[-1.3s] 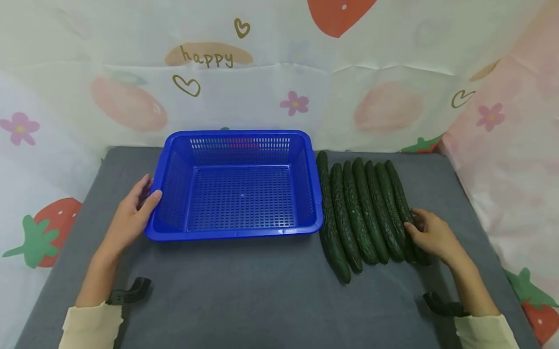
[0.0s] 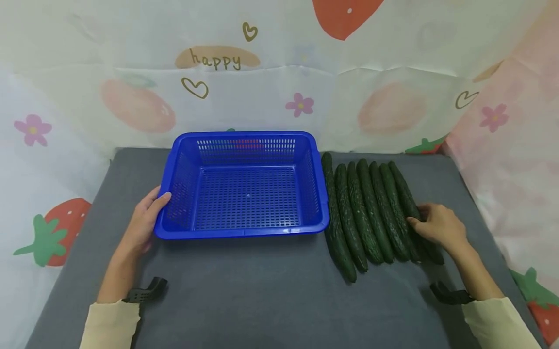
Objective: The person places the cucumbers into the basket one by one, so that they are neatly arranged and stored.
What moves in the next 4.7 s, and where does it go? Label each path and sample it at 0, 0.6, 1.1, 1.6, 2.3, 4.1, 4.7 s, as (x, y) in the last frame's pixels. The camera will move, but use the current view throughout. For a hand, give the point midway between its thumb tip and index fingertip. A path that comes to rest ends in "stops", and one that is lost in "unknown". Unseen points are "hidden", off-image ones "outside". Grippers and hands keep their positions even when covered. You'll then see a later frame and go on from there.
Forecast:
dark green cucumber: (413, 212) (407, 191) (373, 188) (344, 185) (308, 173) (251, 222) (251, 222)
right hand: (399, 210) (395, 196) (363, 190) (341, 193) (314, 184) (265, 195) (299, 188)

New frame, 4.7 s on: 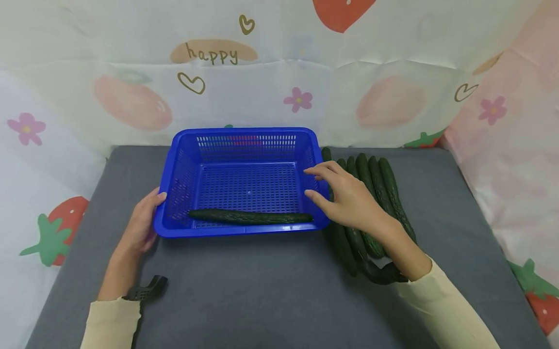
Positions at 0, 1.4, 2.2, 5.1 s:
right hand: (299, 184) (356, 196) (380, 204) (391, 207)

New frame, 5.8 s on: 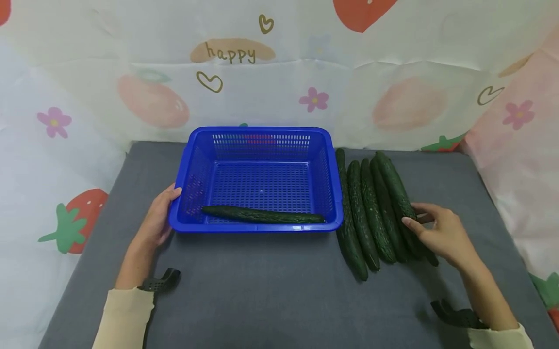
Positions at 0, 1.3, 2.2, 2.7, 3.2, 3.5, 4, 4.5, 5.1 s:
dark green cucumber: (404, 207) (330, 182) (274, 182) (267, 216) stops
right hand: (393, 208) (329, 192) (284, 190) (282, 190) (311, 189) (323, 190) (336, 186) (360, 187) (377, 195)

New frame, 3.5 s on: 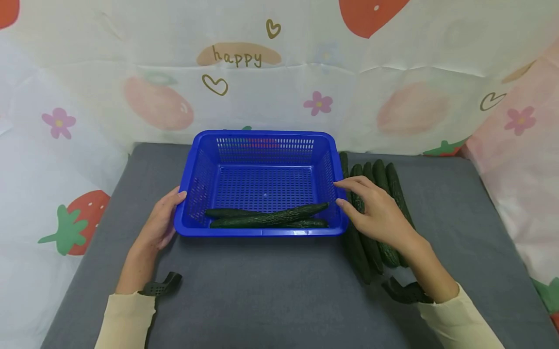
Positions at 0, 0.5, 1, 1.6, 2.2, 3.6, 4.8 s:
right hand: (328, 194) (341, 189) (364, 191) (382, 199) (390, 201) (391, 208) (397, 214)

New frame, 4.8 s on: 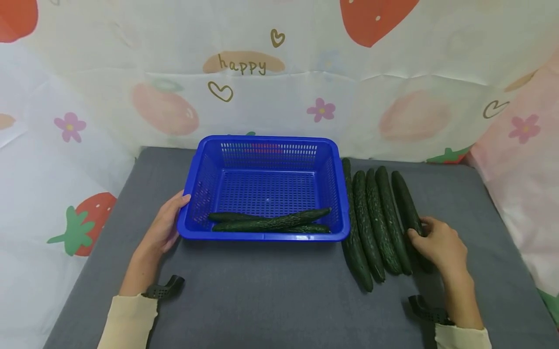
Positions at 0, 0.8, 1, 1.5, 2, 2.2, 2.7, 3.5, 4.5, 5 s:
dark green cucumber: (411, 219) (415, 213) (415, 204) (399, 190) (367, 190) (354, 190) (323, 179) (278, 177) (277, 182) (277, 182)
right hand: (400, 220) (403, 216) (404, 210) (390, 203) (365, 202) (354, 202) (330, 192) (297, 186) (299, 185) (309, 186)

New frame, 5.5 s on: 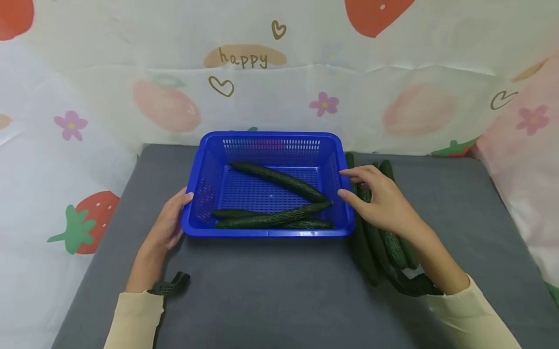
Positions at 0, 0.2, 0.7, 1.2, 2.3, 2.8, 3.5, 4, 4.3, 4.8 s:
dark green cucumber: (387, 172) (387, 172) (387, 172) (387, 172) (387, 172) (408, 211) (402, 217) (410, 221) (408, 220) (408, 216)
right hand: (332, 185) (344, 185) (367, 193) (381, 201) (384, 208) (385, 210) (386, 213) (392, 218) (393, 218) (393, 213)

